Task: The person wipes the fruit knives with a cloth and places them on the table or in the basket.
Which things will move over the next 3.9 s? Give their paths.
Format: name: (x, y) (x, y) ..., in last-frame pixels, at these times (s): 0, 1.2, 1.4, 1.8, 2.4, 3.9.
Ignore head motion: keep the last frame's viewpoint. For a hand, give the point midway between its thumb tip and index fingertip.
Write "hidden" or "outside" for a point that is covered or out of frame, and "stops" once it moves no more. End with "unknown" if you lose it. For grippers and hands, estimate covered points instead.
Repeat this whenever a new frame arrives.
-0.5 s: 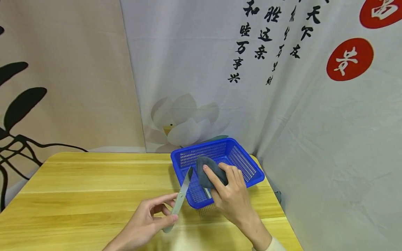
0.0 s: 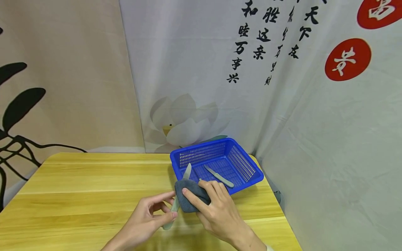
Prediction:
dark gray cloth: (191, 195) (210, 171) (212, 173) (192, 196) (194, 191) (191, 197)
right hand: (187, 197) (205, 175) (206, 177) (189, 198) (191, 194) (187, 200)

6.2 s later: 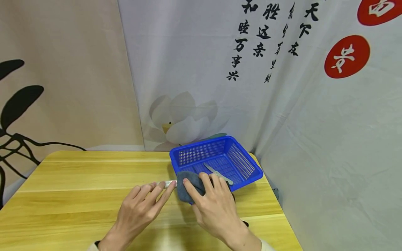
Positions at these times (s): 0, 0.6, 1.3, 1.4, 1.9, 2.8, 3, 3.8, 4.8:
dark gray cloth: (192, 186) (209, 180) (189, 184) (187, 185) (191, 184) (208, 178) (195, 182) (192, 185) (200, 181)
right hand: (186, 190) (204, 183) (184, 189) (182, 190) (185, 188) (202, 183) (191, 186) (186, 190) (195, 185)

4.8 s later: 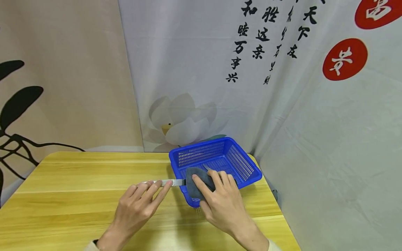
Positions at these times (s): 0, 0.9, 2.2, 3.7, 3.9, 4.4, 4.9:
pale green fruit knife: (171, 183) (170, 184) (171, 183) (194, 170) (198, 167) (202, 173) (202, 173)
dark gray cloth: (199, 182) (191, 185) (192, 184) (243, 189) (246, 191) (247, 195) hidden
left hand: (160, 185) (164, 188) (166, 185) (180, 170) (186, 168) (198, 163) unknown
right hand: (194, 186) (185, 191) (186, 189) (236, 190) (240, 192) (241, 195) unknown

